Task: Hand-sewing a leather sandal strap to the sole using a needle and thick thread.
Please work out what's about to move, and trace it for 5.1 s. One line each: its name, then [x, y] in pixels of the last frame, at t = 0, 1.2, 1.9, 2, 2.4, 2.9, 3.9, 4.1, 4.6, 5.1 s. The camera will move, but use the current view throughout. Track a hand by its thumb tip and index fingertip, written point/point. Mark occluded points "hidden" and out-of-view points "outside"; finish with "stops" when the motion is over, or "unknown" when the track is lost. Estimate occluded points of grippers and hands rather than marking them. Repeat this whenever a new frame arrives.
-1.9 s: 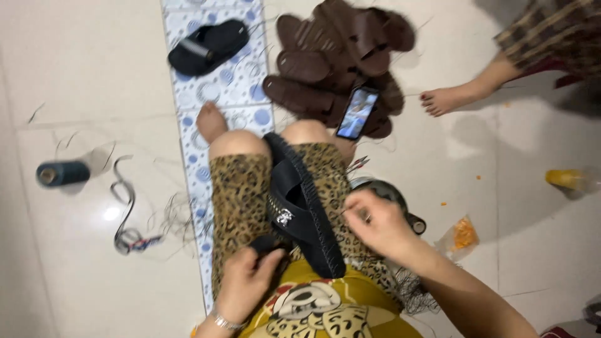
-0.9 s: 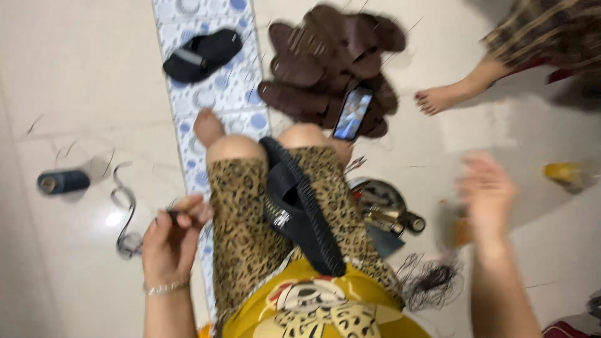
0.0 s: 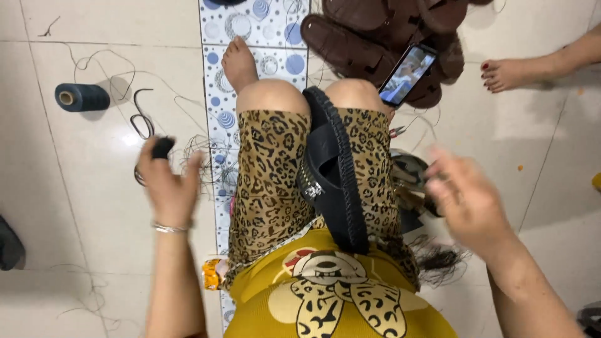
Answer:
stitching awl: [434, 192] [366, 211] [365, 206] [366, 207] [369, 212] [421, 259] hidden hidden hidden hidden
left hand: [201, 155]/[175, 142] [295, 219]/[286, 216] [309, 238]/[312, 235] [315, 216]/[317, 212] [326, 220]/[322, 217] [300, 229]/[303, 217] [129, 149]/[164, 158] [137, 132]/[166, 146] [296, 203]/[239, 142] [362, 215]/[343, 164]
right hand: [433, 183]/[432, 147] [363, 214]/[356, 194] [361, 209]/[358, 193] [359, 210]/[359, 195] [394, 226]/[368, 194] [399, 273]/[405, 271] [379, 229]/[379, 235] [408, 201]/[407, 238] [402, 207]/[381, 190] [347, 218]/[371, 217]

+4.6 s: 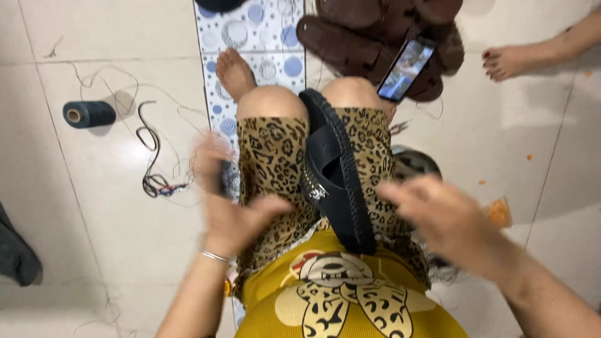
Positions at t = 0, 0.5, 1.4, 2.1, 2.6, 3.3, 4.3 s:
stitching awl: hidden hidden [438, 215] hidden hidden [498, 169] [392, 204]
thick dark sewing thread: hidden hidden hidden [462, 158] [455, 157] [442, 141] hidden
left hand: [294, 208]/[234, 150] [361, 217]/[339, 167] [294, 209]/[287, 189] [266, 204]/[267, 193] [152, 163]/[184, 150] [178, 159]/[164, 165] [360, 223]/[335, 163]
right hand: [400, 207]/[378, 192] [346, 220]/[369, 219] [466, 223]/[447, 210] [521, 142]/[529, 128] [388, 203]/[380, 167] [481, 153]/[492, 126] [413, 220]/[368, 191]

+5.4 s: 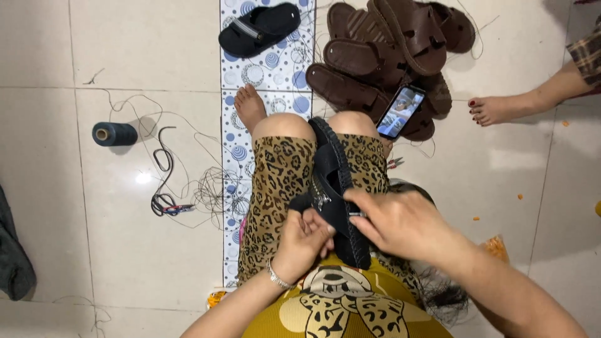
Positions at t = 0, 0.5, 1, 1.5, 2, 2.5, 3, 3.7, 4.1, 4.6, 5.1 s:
black cross-strap sandal: [336, 192] [339, 188] [339, 188] [339, 188] [339, 188] [339, 188] [339, 188] [339, 188] [339, 188] [345, 180] [341, 183]
stitching awl: [359, 214] [424, 226] [410, 241] [413, 233] hidden hidden hidden hidden hidden [390, 209] [416, 212]
left hand: [330, 226]/[319, 220] [297, 216]/[292, 197] [309, 229]/[310, 214] [308, 234]/[307, 235] [308, 237]/[310, 232] [302, 235]/[301, 239] [290, 268]/[291, 282] [193, 110]/[208, 110] [270, 185]/[210, 134] [358, 229]/[336, 173] [310, 234]/[305, 235]
right hand: [358, 212]/[354, 188] [414, 235]/[401, 218] [384, 241]/[380, 237] [384, 238]/[379, 236] [373, 228]/[369, 220] [372, 222]/[378, 205] [577, 178]/[578, 172] [393, 176]/[386, 207] [418, 198]/[402, 175] [401, 226]/[366, 203] [363, 211]/[362, 201]

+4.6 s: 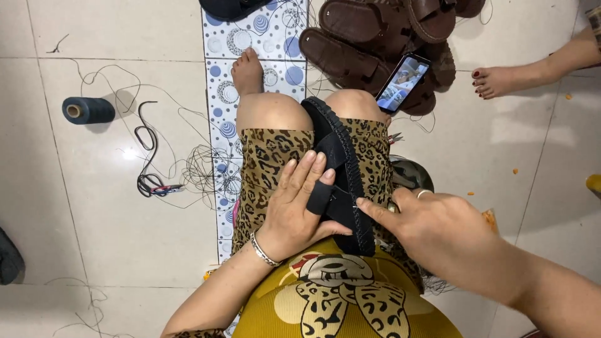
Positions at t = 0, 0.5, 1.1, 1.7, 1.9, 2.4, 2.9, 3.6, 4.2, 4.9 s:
black cross-strap sandal: [342, 174] [337, 180] [335, 185] [336, 181] [336, 181] [336, 181] [336, 181] [345, 172] [337, 168] [364, 187]
stitching awl: [391, 207] [418, 210] [451, 214] [367, 219] hidden hidden hidden [367, 205] hidden hidden
thick dark sewing thread: hidden hidden hidden hidden [462, 160] [237, 190] hidden hidden hidden hidden
left hand: [355, 227]/[332, 169] [303, 233]/[298, 234] [315, 220]/[308, 209] [314, 236]/[301, 245] [278, 212]/[269, 226] [190, 179]/[221, 179] [185, 159]/[205, 172] [354, 229]/[332, 168] [356, 222]/[329, 162] [338, 296]/[338, 291]
right hand: [401, 226]/[365, 201] [362, 212]/[361, 201] [467, 221]/[463, 214] [379, 205]/[374, 191] [503, 147]/[511, 141] [382, 215]/[371, 188] [406, 170]/[403, 189] [389, 221]/[369, 200] [359, 197]/[353, 196] [409, 190]/[408, 151]

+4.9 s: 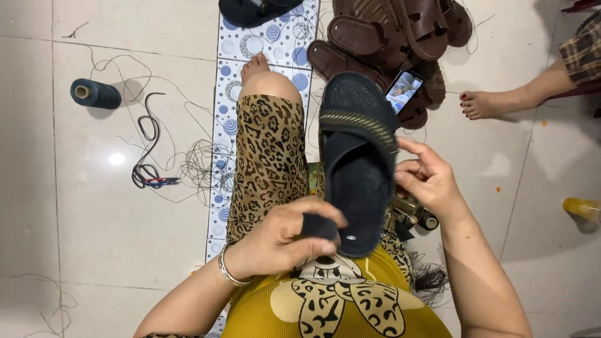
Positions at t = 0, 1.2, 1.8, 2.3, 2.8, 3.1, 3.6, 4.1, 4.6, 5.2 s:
black cross-strap sandal: [359, 161] [333, 172] [327, 167] [335, 172] [336, 167] [336, 167] [336, 167] [336, 167] [336, 167] [339, 161]
stitching awl: hidden [367, 195] hidden hidden [407, 228] hidden hidden hidden hidden [379, 179]
left hand: [332, 244]/[332, 243] [323, 209]/[320, 205] [331, 212]/[324, 205] [329, 214]/[323, 215] [246, 169]/[242, 159] [290, 195]/[290, 180] [267, 192]/[268, 195] [153, 128]/[176, 125] [160, 122]/[170, 133] [341, 218]/[333, 149]
right hand: [399, 174]/[398, 139] [378, 205]/[359, 186] [357, 196]/[355, 193] [374, 208]/[362, 183] [392, 248]/[405, 253] [379, 189]/[379, 174] [437, 170]/[436, 170] [421, 193]/[431, 166] [384, 160]/[387, 180] [379, 194]/[354, 175]

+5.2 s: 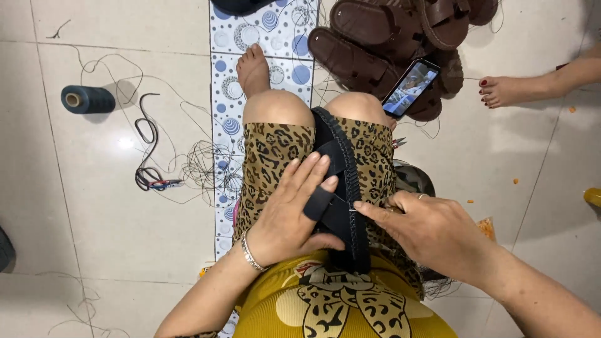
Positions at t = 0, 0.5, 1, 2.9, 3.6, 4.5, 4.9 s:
black cross-strap sandal: [343, 188] [341, 176] [337, 200] [337, 200] [337, 200] [342, 184] [333, 180]
stitching awl: [387, 208] hidden hidden [570, 213] hidden [395, 207] hidden
left hand: [346, 245]/[336, 178] [355, 221]/[343, 171] [307, 263]/[310, 259] [315, 275]/[298, 283] [304, 270]/[288, 279] [347, 242]/[330, 172] [352, 237]/[322, 169]
right hand: [387, 223]/[360, 205] [394, 223]/[371, 201] [360, 220]/[369, 212] [559, 166]/[580, 149] [429, 162]/[422, 181] [407, 226]/[366, 200] [360, 208]/[359, 204]

